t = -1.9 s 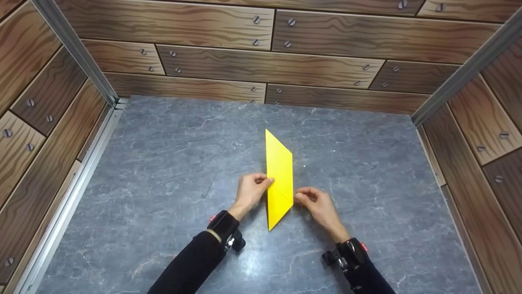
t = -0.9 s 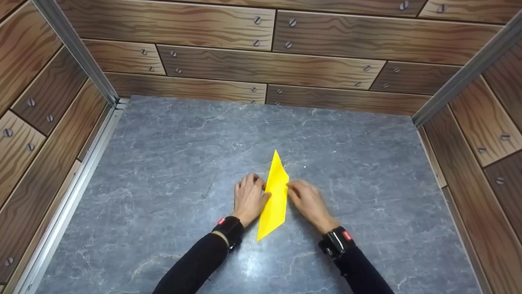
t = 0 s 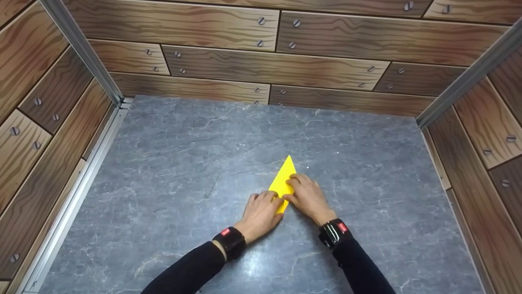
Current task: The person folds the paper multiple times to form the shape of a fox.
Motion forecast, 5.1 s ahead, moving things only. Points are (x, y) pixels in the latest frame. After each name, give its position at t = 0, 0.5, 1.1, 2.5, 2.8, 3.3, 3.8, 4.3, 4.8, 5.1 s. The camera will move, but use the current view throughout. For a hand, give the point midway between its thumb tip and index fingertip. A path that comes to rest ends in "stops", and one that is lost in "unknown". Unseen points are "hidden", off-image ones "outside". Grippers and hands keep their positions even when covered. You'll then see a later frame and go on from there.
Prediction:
right hand: (292, 191) (297, 194) (298, 194) (312, 189) (317, 188) (311, 198) (303, 207) (298, 211) (295, 214) (293, 218)

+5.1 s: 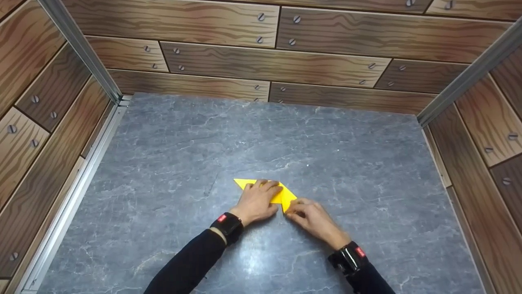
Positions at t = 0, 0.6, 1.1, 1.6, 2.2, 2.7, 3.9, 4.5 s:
left hand: (287, 198) (287, 196) (289, 197) (289, 201) (290, 204) (291, 208) stops
right hand: (293, 216) (291, 222) (295, 223) (294, 226) (297, 226) (297, 226) (307, 203) (300, 194)

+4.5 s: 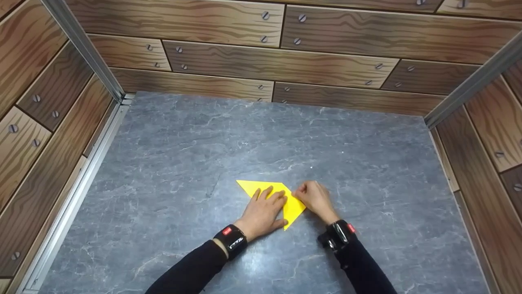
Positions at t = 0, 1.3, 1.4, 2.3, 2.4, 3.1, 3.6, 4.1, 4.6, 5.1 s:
right hand: (303, 197) (298, 191) (299, 192) (313, 206) (315, 208) (314, 207) (303, 198) (300, 199) (295, 193) (295, 194)

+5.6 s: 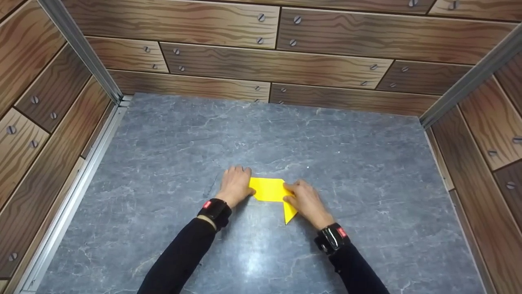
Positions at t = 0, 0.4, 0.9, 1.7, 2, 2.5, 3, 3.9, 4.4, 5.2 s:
left hand: (260, 188) (260, 184) (274, 197) (281, 206) (282, 205) (282, 204) (282, 204) (283, 204) (283, 213) (284, 221)

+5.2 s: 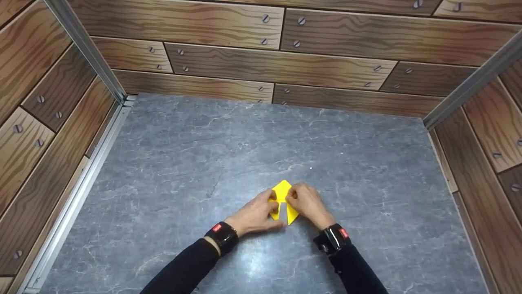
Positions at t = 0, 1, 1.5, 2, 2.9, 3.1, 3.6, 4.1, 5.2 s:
left hand: (287, 221) (270, 199) (270, 198) (270, 199) (282, 188) (285, 186) (287, 183) (282, 187) (267, 200)

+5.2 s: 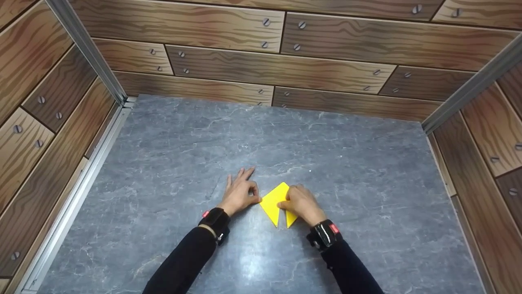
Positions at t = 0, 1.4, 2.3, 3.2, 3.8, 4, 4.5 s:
yellow origami paper: (281, 195) (282, 196) (283, 195) (281, 175) (279, 184) (278, 191) (277, 194)
left hand: (266, 202) (265, 202) (270, 199) (273, 177) (271, 182) (270, 191) (269, 196)
right hand: (290, 208) (301, 201) (301, 196) (302, 178) (299, 193) (298, 201) (295, 204)

